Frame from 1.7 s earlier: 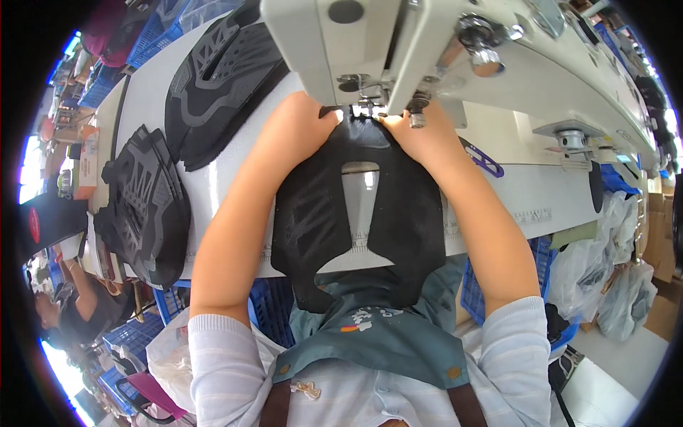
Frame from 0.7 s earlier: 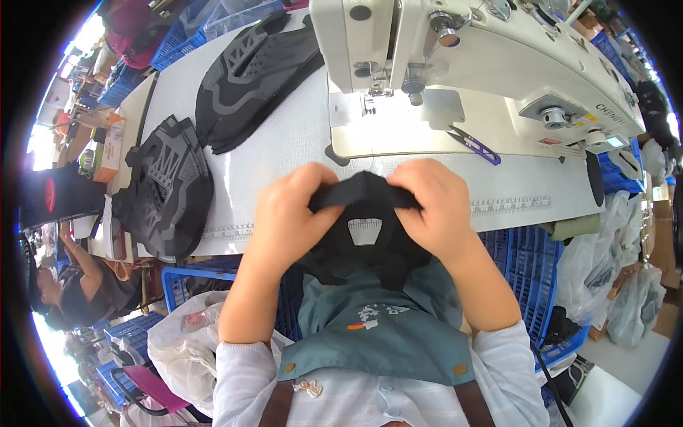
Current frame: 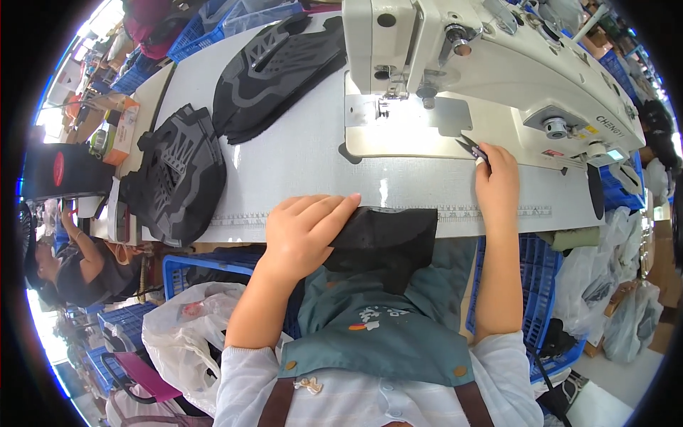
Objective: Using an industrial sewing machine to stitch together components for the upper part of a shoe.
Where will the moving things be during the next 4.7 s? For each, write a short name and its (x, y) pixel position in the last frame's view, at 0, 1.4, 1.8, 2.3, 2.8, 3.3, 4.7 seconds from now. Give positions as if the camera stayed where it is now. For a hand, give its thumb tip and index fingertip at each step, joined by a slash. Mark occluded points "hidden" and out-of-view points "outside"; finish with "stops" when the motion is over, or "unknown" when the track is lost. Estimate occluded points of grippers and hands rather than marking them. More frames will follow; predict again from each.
purple thread snips: (477, 153) (397, 241) (412, 240) (431, 238) (416, 235) (412, 235) (462, 272)
left hand: (333, 227)/(355, 195) (342, 225)/(357, 187) (341, 226)/(357, 189) (340, 238)/(360, 204) (344, 239)/(361, 205) (346, 239)/(360, 207) (335, 241)/(355, 206)
right hand: (487, 162)/(485, 147) (409, 251)/(402, 228) (401, 304)/(385, 292) (430, 244)/(425, 214) (420, 245)/(414, 218) (413, 245)/(408, 219) (447, 288)/(432, 273)

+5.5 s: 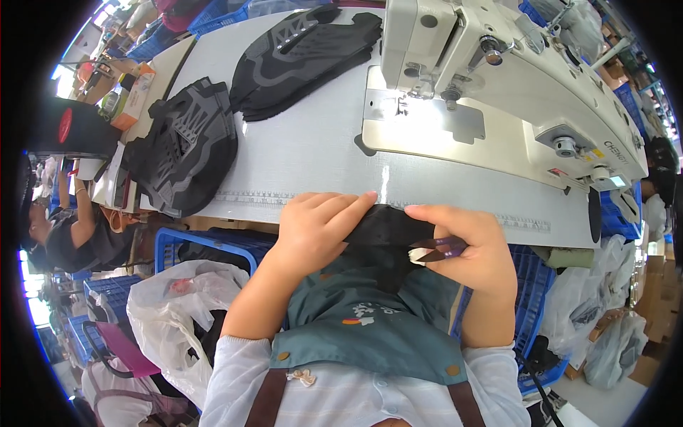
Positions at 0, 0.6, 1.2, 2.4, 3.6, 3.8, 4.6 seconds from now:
black shoe upper with grey pattern: (382, 237) (385, 232) (380, 236) (185, 149) stops
black shoe upper with grey pattern: (297, 58) (297, 58) (297, 58) (297, 58) (300, 51) (293, 51) (385, 209)
purple thread snips: (443, 248) (419, 274) (483, 274) (480, 192) (494, 163) (490, 158) (500, 163)
left hand: (350, 226)/(369, 194) (343, 227)/(370, 191) (339, 228)/(349, 200) (211, 213)/(187, 174) (261, 57)/(243, 49) (247, 39)/(238, 31) (359, 152)/(356, 142)
right hand: (421, 264)/(410, 215) (417, 271)/(407, 239) (465, 290)/(455, 276) (471, 189)/(459, 191) (487, 167)/(497, 153) (487, 164)/(500, 147) (441, 173)/(449, 160)

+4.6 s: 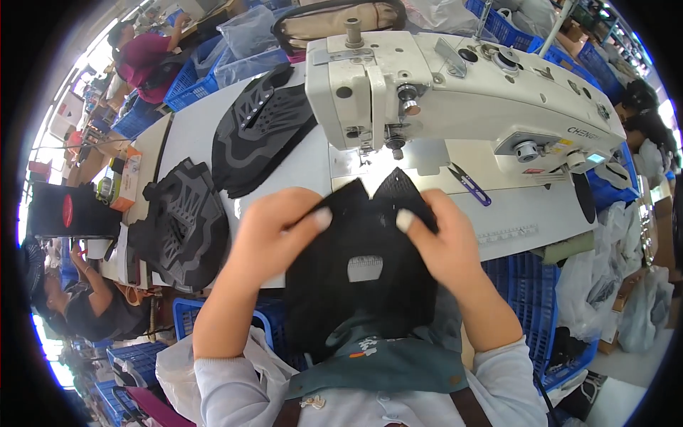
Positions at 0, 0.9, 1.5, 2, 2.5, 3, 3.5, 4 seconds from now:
black shoe upper with grey pattern: (363, 262) (378, 244) (380, 232) (378, 235) (375, 235) stops
left hand: (324, 221)/(321, 212) (357, 180)/(350, 179) (355, 179)/(345, 177) (358, 180)/(347, 179) (354, 180)/(344, 182) (351, 173)/(343, 175) (352, 162)/(350, 154) (351, 163)/(349, 156)
right hand: (403, 221)/(411, 205) (385, 186)/(391, 182) (388, 172)/(399, 171) (384, 177)/(396, 177) (385, 174)/(401, 174) (381, 164)/(397, 159) (398, 168)/(400, 170) (399, 169)/(401, 171)

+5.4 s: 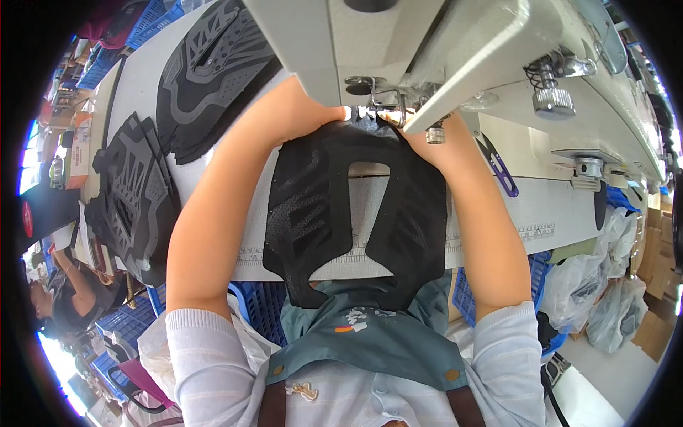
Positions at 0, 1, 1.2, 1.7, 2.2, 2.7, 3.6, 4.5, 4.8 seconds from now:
black shoe upper with grey pattern: (360, 208) (364, 204) (365, 203) (366, 203) (363, 204) (362, 203) (364, 201) (353, 241) (354, 274)
left hand: (342, 110)/(339, 94) (345, 104)/(341, 86) (347, 108)/(340, 88) (347, 113)/(342, 91) (345, 105)/(340, 82) (347, 104)/(340, 84) (347, 99)/(341, 87) (330, 187)/(311, 178) (305, 242)/(323, 211)
right hand: (404, 127)/(406, 126) (409, 125)/(411, 128) (410, 125)/(412, 132) (408, 130)/(407, 134) (400, 131)/(410, 123) (394, 117)/(408, 109) (402, 113)/(409, 107) (387, 187)/(395, 174) (399, 240)/(394, 229)

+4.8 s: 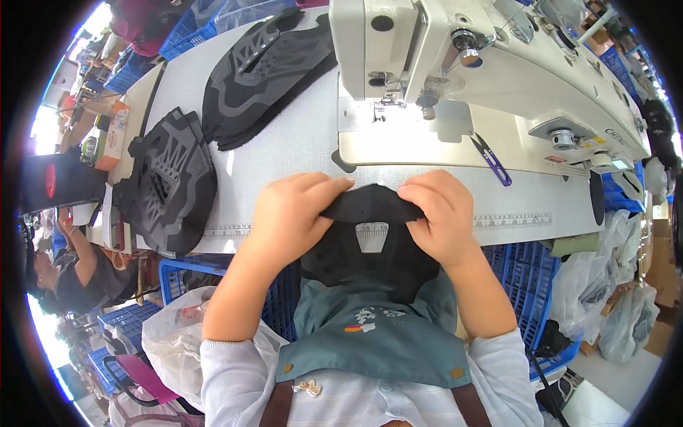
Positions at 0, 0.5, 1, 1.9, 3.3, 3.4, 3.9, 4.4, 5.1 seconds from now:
black shoe upper with grey pattern: (370, 235) (369, 241) (371, 234) (362, 235) (168, 187) (172, 181) stops
black shoe upper with grey pattern: (261, 73) (261, 73) (261, 73) (261, 73) (261, 73) (261, 73) (274, 66) (249, 111) (364, 250)
purple thread snips: (492, 160) (492, 160) (485, 153) (392, 223) (487, 158) (495, 152) (483, 152) (491, 155) (491, 155)
left hand: (329, 213)/(346, 184) (327, 216)/(346, 186) (320, 221)/(336, 189) (318, 220)/(329, 191) (195, 256)/(177, 224) (195, 247)/(172, 207) (240, 80)/(219, 82) (211, 87)/(224, 70) (314, 240)/(329, 208)
right hand: (408, 211)/(403, 194) (406, 213)/(404, 202) (488, 165)/(493, 148) (402, 233)/(399, 211) (481, 161)/(488, 143) (491, 157)/(497, 140) (480, 158)/(487, 138) (438, 190)/(436, 157) (435, 233)/(445, 215)

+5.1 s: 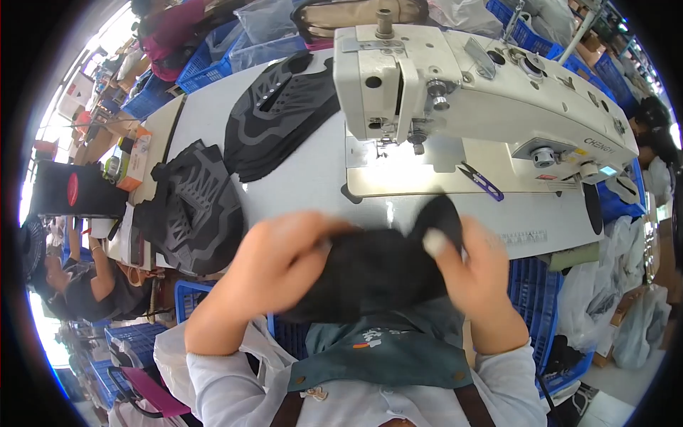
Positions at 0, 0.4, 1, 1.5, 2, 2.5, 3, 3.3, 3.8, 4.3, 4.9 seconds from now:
black shoe upper with grey pattern: (368, 267) (383, 242) (387, 232) (384, 231) (389, 230) stops
left hand: (325, 257)/(337, 231) (365, 182)/(353, 181) (372, 172)/(361, 176) (365, 171)/(355, 168) (367, 168)/(358, 170) (365, 157)/(361, 154) (366, 152)/(364, 146) (367, 152)/(366, 145) (368, 153)/(365, 147) (363, 153)/(362, 143) (363, 152)/(357, 149)
right hand: (427, 249)/(436, 233) (408, 181)/(417, 181) (399, 178)/(407, 177) (395, 176)/(406, 168) (397, 172)/(416, 171) (393, 170)/(412, 163) (394, 169)/(416, 162) (395, 169)/(416, 160) (395, 163)/(413, 154) (395, 165)/(413, 156) (412, 160)/(414, 164)

